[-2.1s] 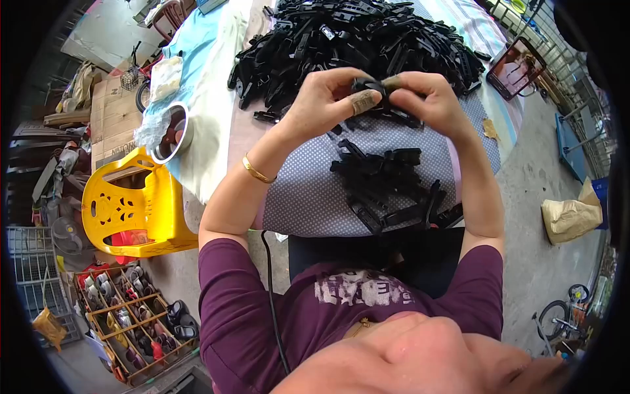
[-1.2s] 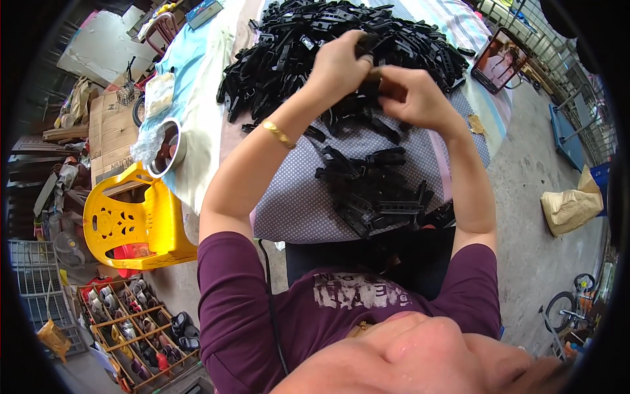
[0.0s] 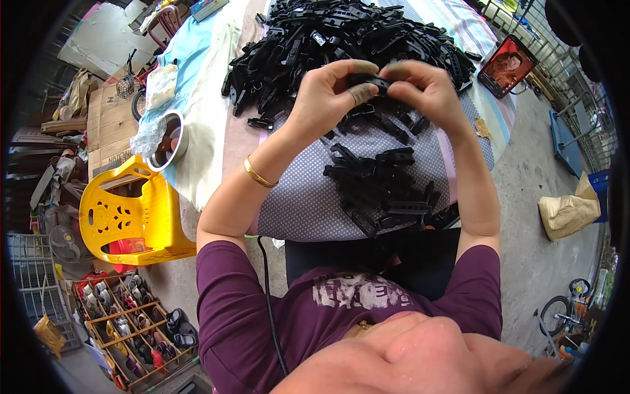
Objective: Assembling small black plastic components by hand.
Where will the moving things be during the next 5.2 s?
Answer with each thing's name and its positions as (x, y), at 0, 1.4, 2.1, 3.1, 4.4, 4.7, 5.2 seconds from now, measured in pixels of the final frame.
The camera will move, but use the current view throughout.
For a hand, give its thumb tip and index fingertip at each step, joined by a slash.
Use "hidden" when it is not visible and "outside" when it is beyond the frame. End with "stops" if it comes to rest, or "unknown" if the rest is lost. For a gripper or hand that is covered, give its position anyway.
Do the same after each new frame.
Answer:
black plastic clip: (370, 83) (394, 155) (394, 155) hidden hidden hidden hidden
black plastic clip: hidden hidden hidden (353, 64) (381, 89) (400, 130) hidden
left hand: (373, 92)/(375, 71) (361, 78)/(367, 76) (366, 91)/(368, 64) (360, 80)/(361, 65) (369, 93)/(372, 70) (394, 146)/(410, 121) (403, 99)/(409, 80)
right hand: (388, 92)/(380, 74) (377, 78)/(381, 77) (378, 100)/(380, 78) (395, 112)/(394, 96) (381, 105)/(380, 83) (413, 83)/(413, 73) (404, 94)/(409, 91)

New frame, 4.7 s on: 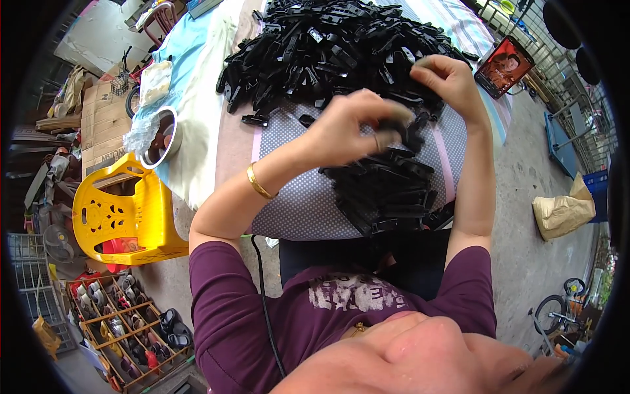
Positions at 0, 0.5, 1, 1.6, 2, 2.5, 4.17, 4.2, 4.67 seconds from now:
black plastic clip: hidden hidden (359, 82) (374, 91) (375, 85) (378, 99) (403, 182) stops
black plastic clip: hidden hidden hidden hidden hidden hidden (359, 77) (360, 77) (372, 82)
left hand: (389, 144)/(405, 119) (398, 97)/(405, 79) (362, 85)/(362, 71) (366, 93)/(366, 76) (363, 91)/(366, 67) (374, 118)/(383, 91) (364, 85)/(363, 67) (364, 84)/(363, 66) (365, 90)/(370, 64)
right hand: (409, 81)/(409, 72) (399, 92)/(404, 89) (411, 116)/(399, 100) (378, 97)/(370, 79) (379, 102)/(372, 78) (396, 81)/(381, 73) (378, 77)/(370, 66) (377, 79)/(369, 67) (373, 100)/(370, 78)

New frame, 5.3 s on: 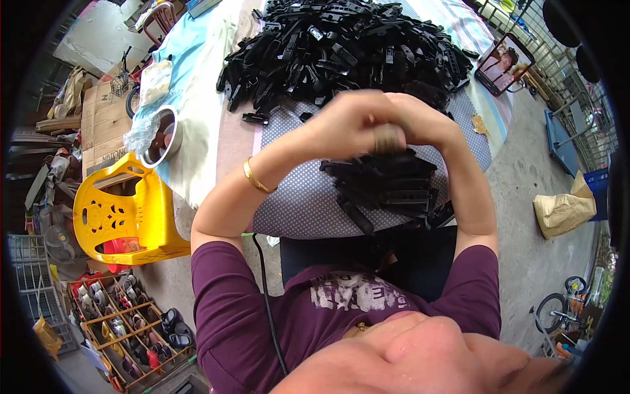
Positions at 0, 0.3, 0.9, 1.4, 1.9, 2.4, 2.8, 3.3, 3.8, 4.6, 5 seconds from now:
black plastic clip: hidden hidden (359, 80) (361, 80) (373, 86) (396, 151) stops
black plastic clip: hidden hidden hidden hidden hidden hidden hidden (382, 66) (373, 74) (374, 76) (353, 162)
left hand: (395, 144)/(404, 124) (363, 104)/(365, 92) (352, 66)/(362, 69) (368, 95)/(370, 82) (369, 102)/(369, 82) (401, 136)/(412, 113) (380, 26)/(378, 21) (351, 78)/(361, 56) (358, 84)/(366, 66) (366, 83)/(368, 56) (341, 170)/(358, 145)
right hand: (379, 134)/(370, 124) (392, 127)/(376, 114) (374, 94)/(366, 79) (377, 89)/(370, 72) (385, 101)/(379, 75) (380, 107)/(383, 95) (390, 94)/(380, 75) (383, 74)/(381, 55) (379, 81)/(373, 65) (376, 91)/(374, 72) (364, 110)/(360, 95)

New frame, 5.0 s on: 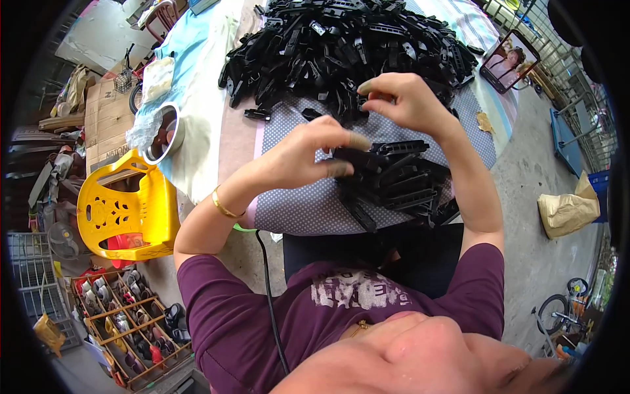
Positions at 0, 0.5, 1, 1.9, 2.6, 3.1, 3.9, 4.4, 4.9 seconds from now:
black plastic clip: hidden hidden (409, 58) (377, 83) (374, 83) hidden hidden hidden hidden
left hand: (344, 166)/(361, 141) (354, 107)/(359, 85) (413, 116)/(414, 100) (359, 68)/(369, 82) (366, 92)/(368, 74) (381, 139)/(381, 123) (351, 79)/(361, 67) (363, 84)/(364, 60) (369, 85)/(372, 59)
right hand: (367, 106)/(364, 90) (403, 80)/(396, 58) (417, 62)/(406, 41) (376, 91)/(371, 71) (381, 97)/(375, 75) (386, 115)/(385, 106) (383, 80)/(372, 66) (371, 89)/(369, 68) (375, 95)/(376, 74)

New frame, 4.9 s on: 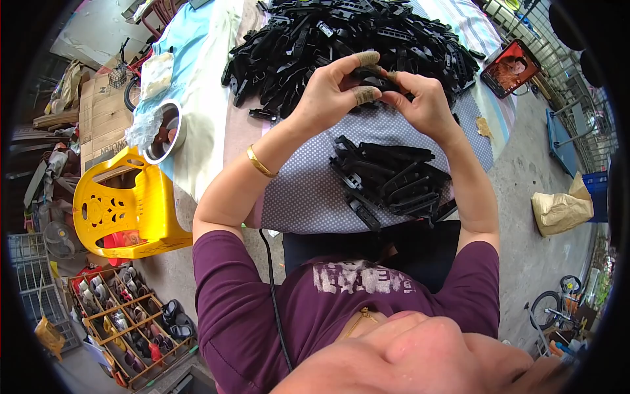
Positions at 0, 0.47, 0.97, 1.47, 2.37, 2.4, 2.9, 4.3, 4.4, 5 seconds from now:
black plastic clip: hidden hidden hidden (373, 70) (370, 84) (370, 84) (379, 88) hidden hidden hidden
left hand: (375, 91)/(379, 65) (376, 121)/(376, 110) (347, 100)/(347, 88) (367, 75)/(365, 67) (367, 93)/(370, 74) (368, 93)/(370, 74) (372, 93)/(378, 69) (343, 60)/(346, 56) (339, 59)/(345, 55) (357, 79)/(362, 60)
right hand: (379, 99)/(380, 79) (372, 107)/(369, 91) (394, 100)/(395, 90) (387, 88)/(387, 76) (380, 88)/(375, 75) (380, 89)/(375, 76) (380, 102)/(381, 76) (377, 114)/(385, 95) (374, 112)/(380, 96) (378, 64)/(377, 52)

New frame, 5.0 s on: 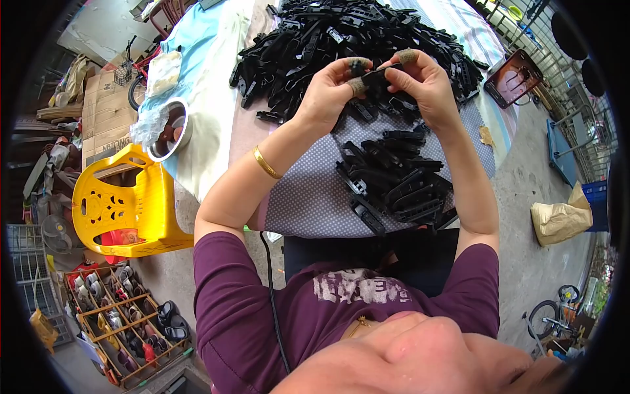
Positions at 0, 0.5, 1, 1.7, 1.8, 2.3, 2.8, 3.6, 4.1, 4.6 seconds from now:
black plastic clip: hidden hidden hidden hidden hidden (369, 75) (364, 72) (408, 134) stops
left hand: (366, 86)/(371, 66) (360, 75)/(358, 58) (374, 85)/(373, 60) (299, 40)/(294, 28) (278, 41)/(271, 30) (354, 67)/(344, 50) (368, 80)/(365, 62) (401, 139)/(410, 116) (388, 103)/(391, 86) (364, 71)/(358, 59)
right hand: (388, 71)/(386, 60) (375, 88)/(388, 76) (384, 97)/(380, 75) (395, 106)/(390, 90) (389, 98)/(382, 83) (387, 68)/(377, 62) (378, 78)/(374, 63) (434, 95)/(432, 84) (419, 97)/(420, 86) (428, 129)/(420, 114)

